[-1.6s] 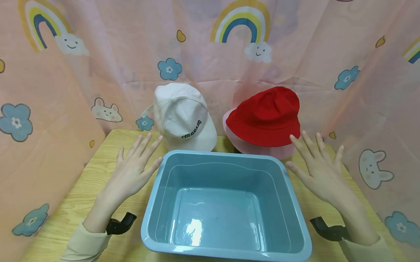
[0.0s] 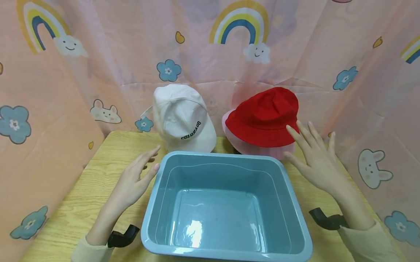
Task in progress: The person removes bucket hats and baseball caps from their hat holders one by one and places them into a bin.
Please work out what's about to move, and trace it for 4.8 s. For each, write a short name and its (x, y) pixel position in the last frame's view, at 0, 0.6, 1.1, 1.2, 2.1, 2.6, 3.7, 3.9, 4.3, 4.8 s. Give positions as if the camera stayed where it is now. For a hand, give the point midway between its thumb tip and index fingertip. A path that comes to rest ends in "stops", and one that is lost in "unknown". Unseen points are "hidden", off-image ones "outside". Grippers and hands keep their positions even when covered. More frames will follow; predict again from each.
left hand: (166, 155) (165, 159) (166, 163) (167, 164) (167, 167) stops
right hand: (291, 140) (288, 133) (287, 128) unknown

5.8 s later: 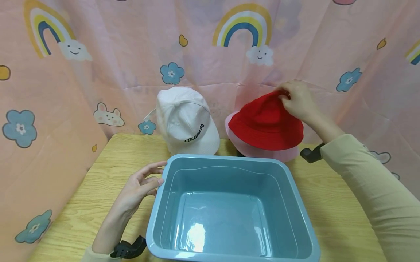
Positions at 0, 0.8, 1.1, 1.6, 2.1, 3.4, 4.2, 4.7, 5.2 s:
red bucket hat: (268, 122) (270, 118) (272, 117) (273, 114) (273, 111) (273, 119) (277, 132) (265, 140) (257, 161)
right hand: (283, 94) (289, 85) (290, 84) (294, 79) (294, 76) (296, 80) (302, 84) (291, 92) (275, 112)

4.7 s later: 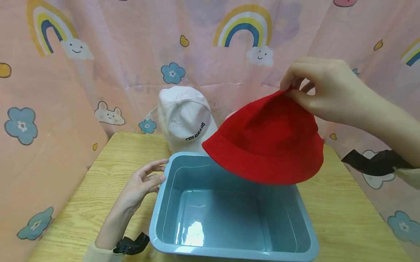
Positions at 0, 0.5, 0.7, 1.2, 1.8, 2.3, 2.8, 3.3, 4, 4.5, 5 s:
red bucket hat: (268, 141) (259, 161) (257, 167) (244, 177) (229, 191) (227, 201) (228, 209) (228, 216) (228, 214) (225, 215) (223, 218)
right hand: (292, 94) (276, 113) (274, 117) (258, 134) (245, 169) (245, 188) unknown

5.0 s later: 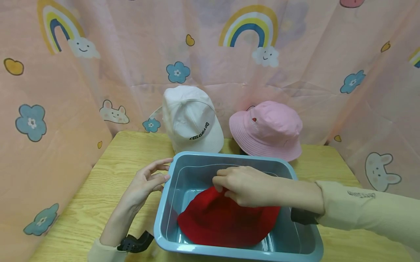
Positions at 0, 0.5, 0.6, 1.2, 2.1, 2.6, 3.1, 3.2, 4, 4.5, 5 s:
right hand: (230, 194) (230, 202) (230, 202) (230, 211) (228, 219) (228, 222) (230, 217) (231, 214) (233, 191) (233, 185) (238, 176)

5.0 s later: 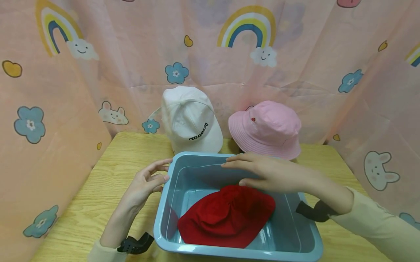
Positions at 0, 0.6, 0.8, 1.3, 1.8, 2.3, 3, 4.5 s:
right hand: (238, 176) (249, 160) (257, 152) (268, 137) (277, 127) (279, 122) (278, 117) (277, 111)

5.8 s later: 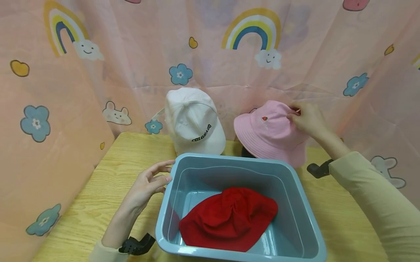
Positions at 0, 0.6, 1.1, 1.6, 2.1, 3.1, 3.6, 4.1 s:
pink bucket hat: (272, 134) (276, 131) (280, 124) (283, 123) (291, 111) (302, 118) (310, 123) (320, 129)
right hand: (292, 112) (293, 102) (297, 94) (302, 89) (315, 77) (324, 81) (335, 86) (347, 89)

